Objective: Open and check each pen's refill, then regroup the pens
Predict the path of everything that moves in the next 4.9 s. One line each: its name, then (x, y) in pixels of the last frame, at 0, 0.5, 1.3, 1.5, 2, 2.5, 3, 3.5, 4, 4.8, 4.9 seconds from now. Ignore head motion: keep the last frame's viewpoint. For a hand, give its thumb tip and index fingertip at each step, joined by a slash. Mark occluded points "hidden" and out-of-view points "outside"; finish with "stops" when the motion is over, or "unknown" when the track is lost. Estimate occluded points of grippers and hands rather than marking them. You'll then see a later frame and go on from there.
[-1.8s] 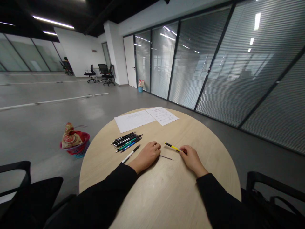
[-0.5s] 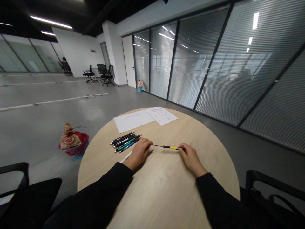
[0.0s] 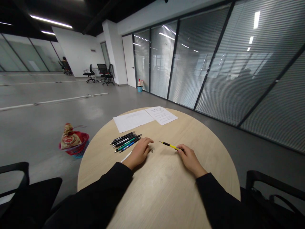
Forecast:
yellow pen with black grip: (173, 147) (175, 144) (169, 148) (169, 149) (168, 149) (167, 150) (168, 150) (167, 150) (167, 150) (170, 147) (170, 147)
left hand: (149, 147)/(154, 143) (153, 149)/(155, 151) (151, 147)/(152, 148) (152, 148)/(153, 149) (153, 149)/(155, 151) (156, 151)/(157, 147) (155, 149)/(156, 152) (155, 149)/(154, 152) (156, 149)/(155, 153) (155, 153)/(156, 157) (155, 153)/(156, 156)

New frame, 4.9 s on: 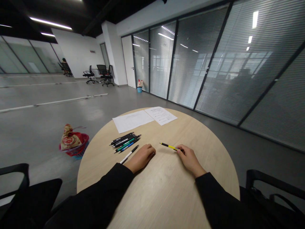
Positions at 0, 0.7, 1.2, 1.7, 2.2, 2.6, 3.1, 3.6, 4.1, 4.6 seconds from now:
yellow pen with black grip: (170, 147) (166, 149) stops
left hand: (155, 153)/(156, 156) (151, 145)/(149, 153) (152, 145)/(147, 154) (153, 144)/(148, 154) (153, 144)/(148, 154) (154, 145)/(149, 155) (156, 149)/(154, 152) (155, 147)/(154, 151) (157, 150)/(155, 153) (156, 150)/(155, 153)
right hand: (177, 151)/(175, 150) (175, 152)/(172, 151) stops

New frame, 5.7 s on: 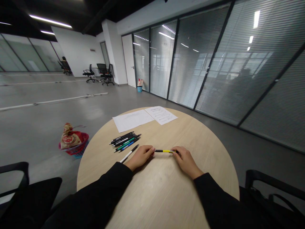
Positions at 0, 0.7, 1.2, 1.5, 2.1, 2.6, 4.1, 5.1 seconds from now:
yellow pen with black grip: (164, 151) (164, 151) (160, 150) (158, 153) (160, 153) (158, 152) (161, 149) (188, 142)
left hand: (156, 148)/(153, 157) (157, 150)/(153, 157) (153, 143)/(152, 147) (158, 145)/(158, 146) (162, 148)/(162, 148) (160, 147)/(160, 148) (158, 149)/(156, 151) (148, 148)/(148, 147)
right hand: (174, 152)/(171, 152) (174, 153)/(171, 152) (168, 159)/(162, 155) (161, 168)/(157, 166) (161, 167)/(158, 168) (161, 167)/(157, 166) (169, 156)/(167, 153) (192, 147)/(193, 146)

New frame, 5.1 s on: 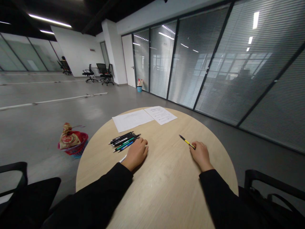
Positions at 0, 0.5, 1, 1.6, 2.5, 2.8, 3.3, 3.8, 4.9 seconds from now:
white pen with black grip: (123, 158) hidden hidden (153, 157) (165, 148) stops
left hand: (147, 147)/(148, 147) (139, 147)/(138, 145) (148, 146)/(149, 148) (151, 143)/(147, 145) (156, 150)/(153, 149) (155, 149)/(153, 150) (154, 150)/(153, 153) (154, 150)/(154, 154) (155, 150)/(152, 155)
right hand: (191, 147)/(192, 146) (192, 148)/(192, 145) (182, 149)/(178, 145) (194, 147)/(191, 145) (172, 153)/(169, 151) (172, 152)/(172, 157) (174, 152)/(172, 151) stops

